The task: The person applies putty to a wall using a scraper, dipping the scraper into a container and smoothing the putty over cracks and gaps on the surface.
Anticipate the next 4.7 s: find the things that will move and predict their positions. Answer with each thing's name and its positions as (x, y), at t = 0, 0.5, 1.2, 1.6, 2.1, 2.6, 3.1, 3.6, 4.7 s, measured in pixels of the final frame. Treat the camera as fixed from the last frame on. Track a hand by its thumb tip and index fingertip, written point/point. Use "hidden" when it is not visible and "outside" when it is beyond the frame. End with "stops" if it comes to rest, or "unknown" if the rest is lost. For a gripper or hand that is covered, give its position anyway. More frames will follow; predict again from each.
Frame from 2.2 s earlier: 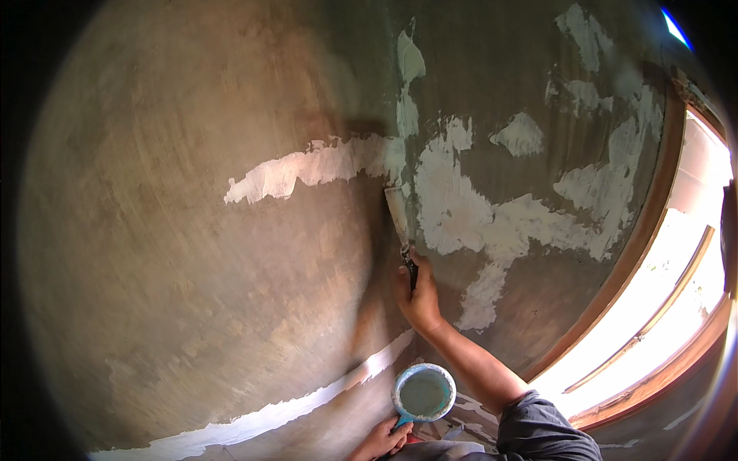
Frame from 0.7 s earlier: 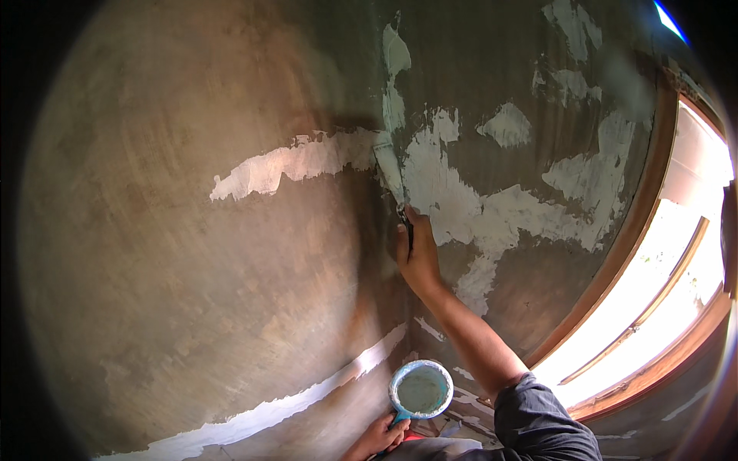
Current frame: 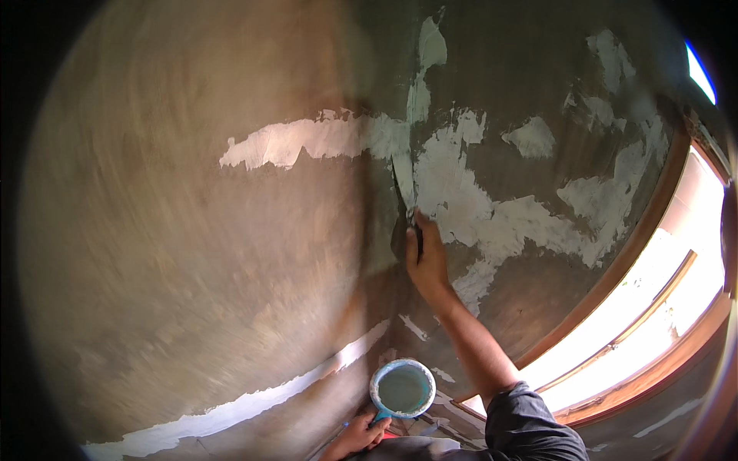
blue plastic scoop of putty: (402, 390) (400, 389) (393, 387) (405, 383) (442, 407) (486, 423) (483, 424) (498, 432) (486, 417)
black-handled putty scraper: (409, 207) (403, 223) (445, 364) (446, 386) (478, 414) (517, 442) (508, 450) (514, 459) (517, 435)
left hand: (388, 421)/(386, 428) (387, 420)/(383, 427) (384, 418)/(373, 427) (391, 414)/(380, 420) (414, 422)/(402, 425) (461, 431)/(446, 434) (456, 425)/(449, 426) (469, 432)/(465, 431) (457, 421)/(450, 420)
right hand: (411, 232)/(418, 212) (403, 253)/(411, 237) (455, 379)/(457, 368) (459, 399)/(459, 392) (484, 420)/(483, 416) (521, 448)/(520, 445) (510, 455)/(511, 451) (514, 460)/(515, 458) (519, 433)/(519, 434)

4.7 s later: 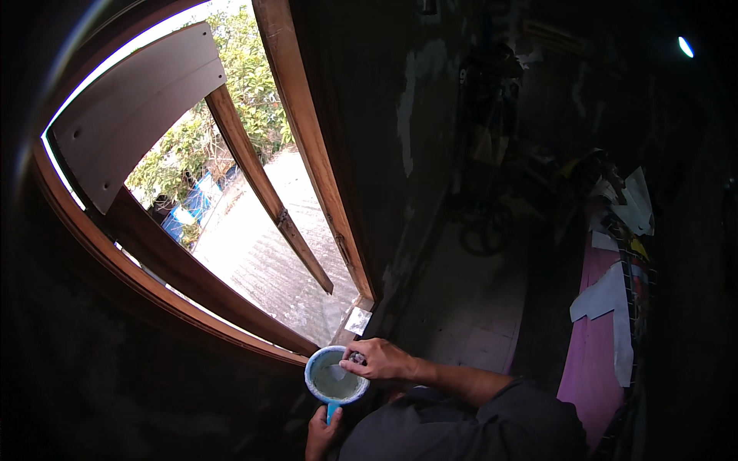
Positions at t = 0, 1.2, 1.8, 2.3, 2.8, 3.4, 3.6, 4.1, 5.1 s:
blue plastic scoop of putty: (334, 377) (335, 369) (338, 366) (345, 371) (350, 387) (348, 405) (342, 416) (339, 447) (355, 446)
black-handled putty scraper: (347, 364) (347, 368) (351, 364) (355, 358) (356, 369) (354, 395) (344, 404) (330, 434) (343, 446)
left hand: (337, 409)/(337, 412) (339, 402)/(341, 406) (342, 400)/(342, 404) (352, 402)/(351, 410) (360, 414)/(361, 420) (362, 424)/(365, 429) (360, 431)/(365, 434) (362, 444)/(366, 442) (373, 448)/(373, 442)
right hand: (343, 366)/(348, 359) (339, 371)/(347, 365) (343, 367)/(348, 360) (349, 360)/(355, 350) (354, 362)/(358, 351) (379, 342)/(387, 341) (377, 371)/(381, 366) (363, 379)/(362, 376) (441, 327)/(441, 323)

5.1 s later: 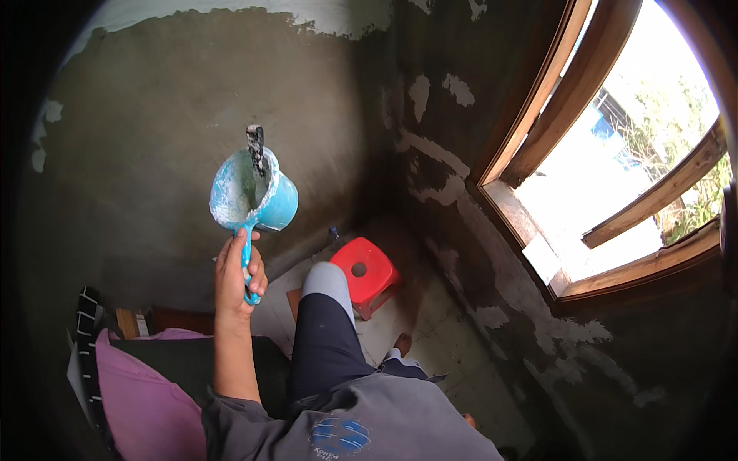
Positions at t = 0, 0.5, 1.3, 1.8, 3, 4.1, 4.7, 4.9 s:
blue plastic scoop of putty: (253, 192) (248, 227) (278, 290) (290, 302) (319, 266) (365, 242) (369, 234) (370, 233)
black-handled putty scraper: (258, 165) (255, 201) (285, 277) (286, 291) (328, 261) (369, 245) (374, 237) (372, 235)
red plastic stool: (363, 274) (363, 274) (363, 274) (359, 239) (294, 296) stops
left hand: (238, 230)/(255, 237) (244, 252)/(256, 262) (269, 319)/(278, 326) (287, 323)/(298, 329) (321, 282)/(323, 287) (356, 255)/(353, 259) stops
right hand: (456, 412)/(461, 412) (644, 214)/(641, 209) (393, 289)/(400, 279) (377, 272)/(391, 262) (358, 272)/(359, 279) (371, 247)/(375, 246) (379, 240)/(383, 238) (375, 238)/(380, 236)

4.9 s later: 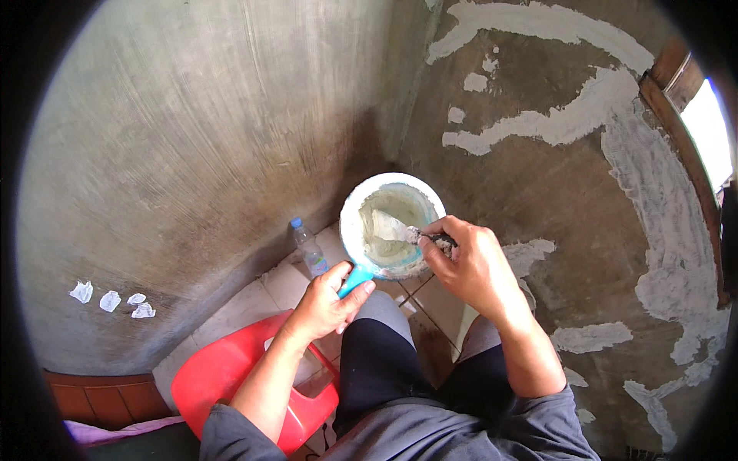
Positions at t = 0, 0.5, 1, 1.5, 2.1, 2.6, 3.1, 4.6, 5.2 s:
blue plastic scoop of putty: (392, 227) (387, 234) (376, 227) (335, 221) (319, 212) (288, 203) (284, 204) (292, 204) (294, 206)
black-handled putty scraper: (413, 235) (394, 234) (411, 222) (415, 165) (386, 137) (349, 141) (349, 152) (362, 129) (383, 126)
left hand: (373, 285)/(360, 291) (369, 288)/(355, 293) (358, 276)/(352, 281) (329, 266)/(327, 275) (314, 258)/(315, 265) (285, 250)/(293, 257) (281, 251)/(291, 256) (289, 248)/(296, 256) (290, 252)/(297, 259)
right hand: (427, 243)/(433, 234) (408, 236)/(413, 232) (449, 219)/(437, 225) (426, 185)/(418, 179) (381, 156)/(389, 145) (333, 162)/(349, 152) (339, 171)/(352, 161) (353, 146)/(367, 136) (367, 141)/(381, 134)

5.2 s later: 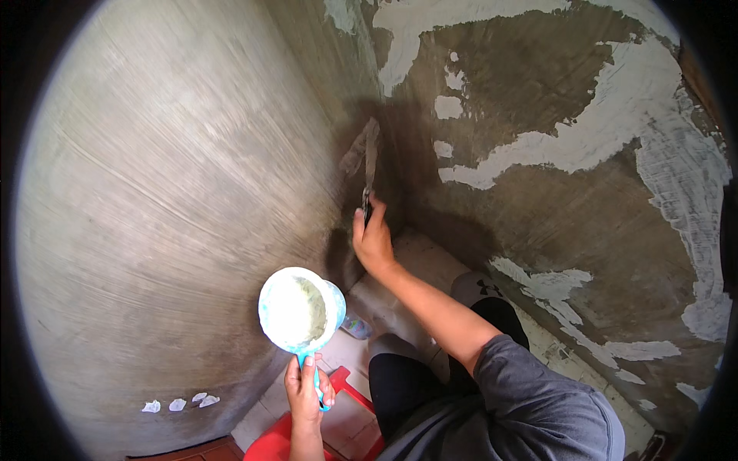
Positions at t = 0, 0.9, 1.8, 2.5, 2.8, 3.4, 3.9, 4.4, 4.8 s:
blue plastic scoop of putty: (300, 310) (299, 309) (288, 317) (305, 316) (320, 313) (329, 315) (343, 317) (333, 315) (316, 314)
black-handled putty scraper: (369, 184) (361, 212) (337, 233) (388, 253) (371, 345) (346, 320) (343, 330) (350, 323) (400, 258)
left hand: (307, 357)/(317, 358) (308, 355)/(319, 356) (304, 360)/(315, 361) (322, 363)/(328, 365) (336, 367)/(328, 365) (341, 368)/(328, 364) (348, 372)/(335, 366) (341, 367)/(331, 367) (326, 359)/(327, 366)
right hand: (356, 209)/(370, 193) (357, 236)/(369, 217) (329, 261)/(343, 241) (426, 277)/(416, 258) (406, 353)/(398, 340) (374, 337)/(366, 318) (366, 355)/(364, 343) (378, 316)/(376, 319) (424, 273)/(412, 266)

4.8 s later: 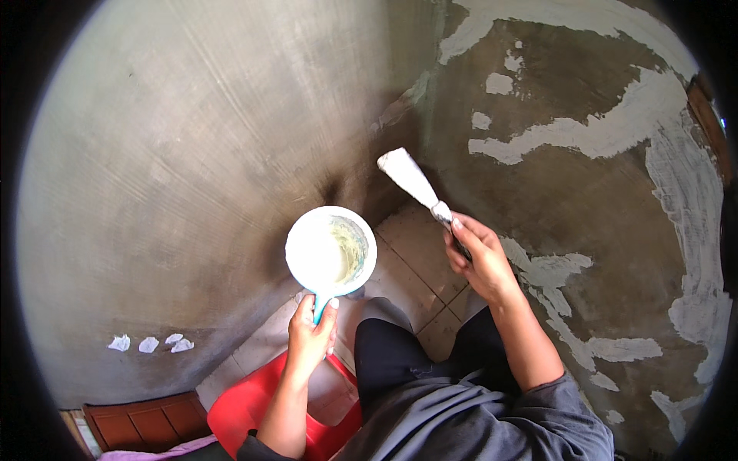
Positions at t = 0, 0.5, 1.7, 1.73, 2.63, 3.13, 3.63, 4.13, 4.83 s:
black-handled putty scraper: (432, 203) (422, 139) (413, 116) (414, 116) (404, 127) (404, 135) (422, 139) (398, 157) (384, 165)
right hand: (455, 220)/(440, 215) (423, 159)/(429, 149) (401, 139)/(415, 123) (401, 136)/(416, 121) (388, 154)/(406, 137) (391, 160)/(406, 145) (430, 149)/(413, 149) (406, 169)/(389, 176) (382, 175)/(368, 184)

